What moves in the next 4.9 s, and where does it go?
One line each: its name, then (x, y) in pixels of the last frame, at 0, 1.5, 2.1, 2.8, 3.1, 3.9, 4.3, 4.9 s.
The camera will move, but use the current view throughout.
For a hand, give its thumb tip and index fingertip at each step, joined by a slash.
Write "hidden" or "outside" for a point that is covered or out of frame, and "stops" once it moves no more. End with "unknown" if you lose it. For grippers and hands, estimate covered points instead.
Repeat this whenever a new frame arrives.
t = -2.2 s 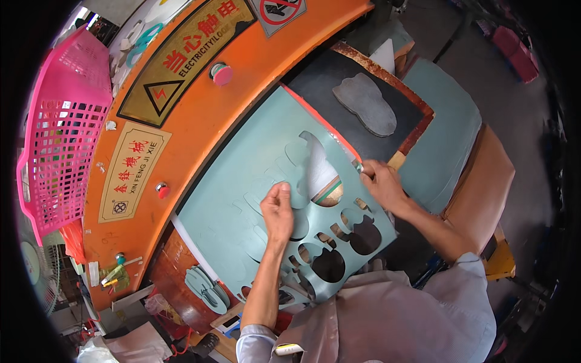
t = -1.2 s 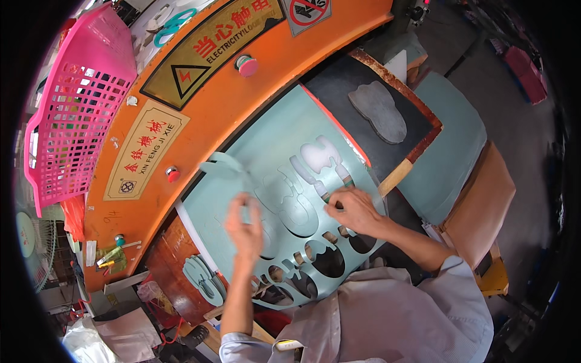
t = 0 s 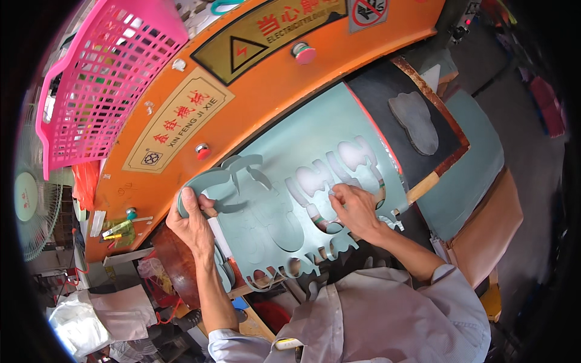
large teal sheet with cutouts: (304, 177) (298, 182) (292, 185) (292, 186) (298, 185) (283, 189) stops
bunch of teal cut pieces: (216, 181) (176, 193) (242, 228) (216, 221) (160, 210) (199, 243) (222, 247) (208, 266)
left hand: (188, 188)/(201, 190) (164, 204)/(173, 202) (265, 257)/(258, 241) (209, 226)/(218, 228) (148, 217)/(159, 217) (175, 242)/(182, 247) (201, 243)/(209, 248) (213, 291)/(205, 280)
right hand: (332, 197)/(336, 198) (298, 221)/(302, 217) (268, 252)/(268, 253) (250, 243)/(258, 251) (268, 237)/(278, 237) (223, 251)/(227, 244) (236, 246)/(238, 238) (221, 255)/(205, 253)

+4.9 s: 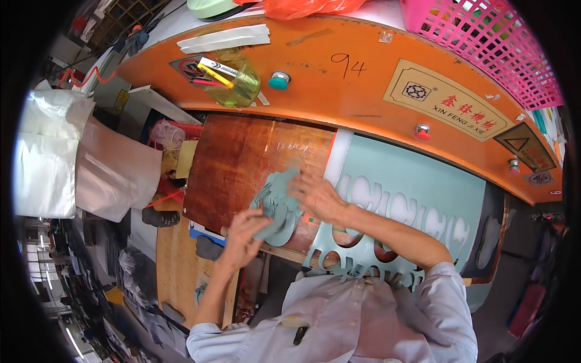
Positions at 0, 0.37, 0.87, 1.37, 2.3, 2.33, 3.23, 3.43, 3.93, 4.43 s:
stack of teal cut pieces: (268, 207) (274, 213) (276, 213) (282, 213) (283, 213) (283, 213) (283, 214) (283, 213) (284, 211) (282, 203)
left hand: (265, 235)/(271, 221) (268, 223)/(255, 209) (270, 208)/(262, 200) (271, 205)/(259, 192) (285, 191)/(272, 179) (285, 191)/(271, 179) (287, 192)/(270, 177) (289, 193)/(271, 176) (293, 195)/(276, 174) (310, 239)/(301, 230)
right hand: (302, 206)/(289, 191) (310, 206)/(309, 187) (314, 212)/(315, 196) (314, 213)/(315, 199) (309, 210)/(312, 203) (308, 210)/(311, 203) (296, 188)/(298, 173) (298, 188)/(299, 173) (334, 205)/(337, 194) (458, 266)/(459, 270)

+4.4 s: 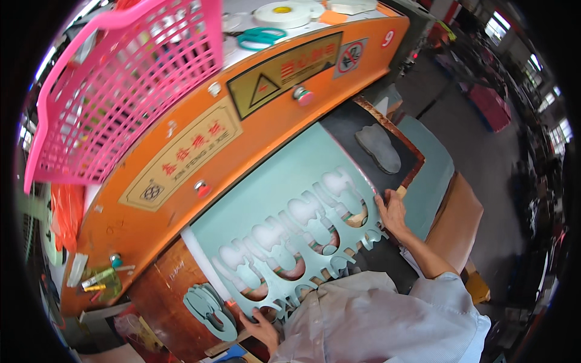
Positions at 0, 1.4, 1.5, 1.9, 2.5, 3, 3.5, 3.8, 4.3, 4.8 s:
gray shoe-shaped cutting die: (379, 148) (375, 143) (376, 141) (294, 202) (214, 238) (212, 233) hidden hidden hidden hidden
large teal sheet with cutouts: (286, 218) (284, 212) (280, 210) (276, 221) (271, 224) (264, 218) (258, 202) (254, 198) (249, 199) (258, 199)
wooden sliding press table: (277, 222) (277, 222) (277, 222) (277, 222) (277, 222) (271, 234) (251, 217) (248, 207) (243, 202) (249, 211)
left hand: (250, 309)/(241, 308) (221, 264)/(219, 269) (216, 273)/(215, 277) (227, 284)/(230, 291) (237, 286)/(239, 293) (239, 291)/(238, 289) (211, 256)/(217, 262) (202, 247)/(206, 253) (197, 243)/(199, 247) (196, 246)/(200, 250)
right hand: (377, 195)/(383, 194) (367, 169)/(372, 150) (368, 168)/(372, 151) (312, 228)/(309, 206) (227, 265)/(223, 247) (256, 210)/(257, 197) (309, 125)/(313, 129) (287, 181)/(290, 179) (299, 126)/(303, 130) (270, 194)/(271, 185)

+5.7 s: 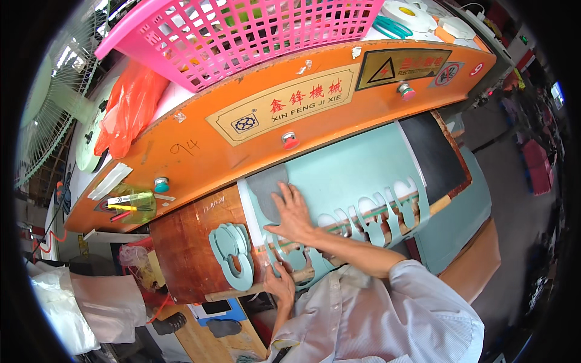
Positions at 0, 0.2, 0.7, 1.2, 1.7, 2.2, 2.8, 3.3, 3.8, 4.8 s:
gray shoe-shaped cutting die: (271, 189) (275, 198) (316, 192) (307, 170) (307, 170) (307, 170) (307, 170) (355, 188) (347, 161) (342, 151)
large teal sheet with cutouts: (336, 191) (334, 194) (333, 195) (328, 180) (332, 166) (334, 171) (336, 191) (335, 202) (333, 185) (334, 169)
wooden sliding press table: (313, 201) (312, 206) (313, 206) (308, 190) (321, 169) (320, 172) (327, 196) (328, 205) (328, 190) (332, 166)
left hand: (277, 262)/(276, 265) (284, 280)/(284, 281) (288, 291)/(279, 287) (307, 234)/(299, 234) (290, 193)/(281, 200) (287, 192)/(278, 199) (310, 247)/(300, 246) (320, 283)/(313, 283) (306, 248)/(298, 250) (280, 188)/(272, 194)
right hand: (272, 222)/(277, 194) (278, 233)/(281, 209) (317, 225)/(320, 205) (329, 170)/(338, 155) (387, 147)/(390, 141) (363, 167)/(369, 158) (329, 201)/(339, 179) (360, 221)/(362, 194) (356, 181)/(362, 162) (367, 152)/(370, 159)

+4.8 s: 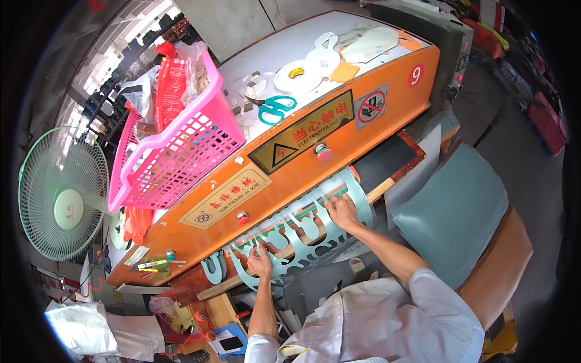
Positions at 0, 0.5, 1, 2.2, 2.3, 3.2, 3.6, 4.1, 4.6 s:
gray shoe-shaped cutting die: (302, 207) (299, 203) (314, 230) (332, 192) (332, 192) (332, 192) (332, 192) (357, 227) (340, 241)
large teal sheet with cutouts: (298, 224) (299, 231) (314, 243) (301, 227) (299, 227) (294, 224) (303, 239) (307, 247) (314, 260)
wooden sliding press table: (295, 222) (298, 228) (313, 246) (299, 231) (299, 230) (291, 225) (301, 244) (305, 254) (305, 254)
white backing sheet: (235, 267) (235, 267) (235, 267) (235, 267) (235, 267) (235, 267) (235, 267) (235, 267) (248, 283)
left hand: (262, 244)/(259, 249) (269, 261)/(269, 262) (294, 305)/(297, 309) (271, 259)/(270, 260) (265, 253)/(264, 254) (266, 249)/(264, 250) (298, 292)/(292, 287) (334, 297)/(342, 302) (351, 326)/(356, 328)
right hand: (326, 202)/(332, 206) (327, 233)/(334, 236) (315, 256)/(319, 237) (326, 159)/(330, 157) (334, 166)/(338, 165) (357, 190)/(362, 197) (377, 221)/(385, 213) (367, 247)/(370, 227) (354, 254)/(351, 235)

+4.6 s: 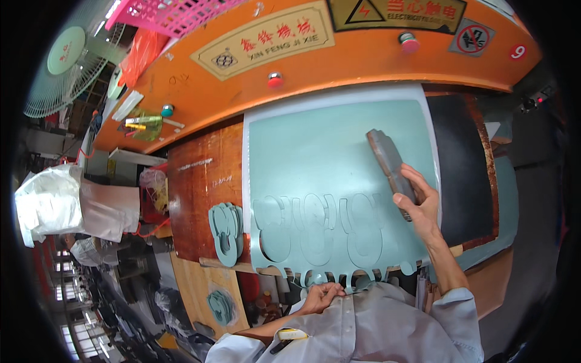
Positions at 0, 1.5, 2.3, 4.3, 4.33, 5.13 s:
gray shoe-shaped cutting die: (390, 170) (261, 144) hidden (300, 135) (301, 133) hidden
large teal sheet with cutouts: (336, 186) (331, 181) (338, 145) (338, 182) (337, 180) (333, 133)
wooden sliding press table: (327, 181) (311, 187) (322, 150) (317, 184) (316, 182) (338, 130)
left hand: (337, 285)/(341, 291) (261, 249)/(260, 246) (254, 176)/(253, 178) (264, 257)/(263, 260) (263, 255)/(262, 258) (243, 153)/(243, 155)
right hand: (396, 198)/(401, 172) (268, 177)/(275, 160) (424, 67)/(426, 79) (303, 176)/(310, 156) (302, 173)/(309, 154) (408, 93)/(414, 96)

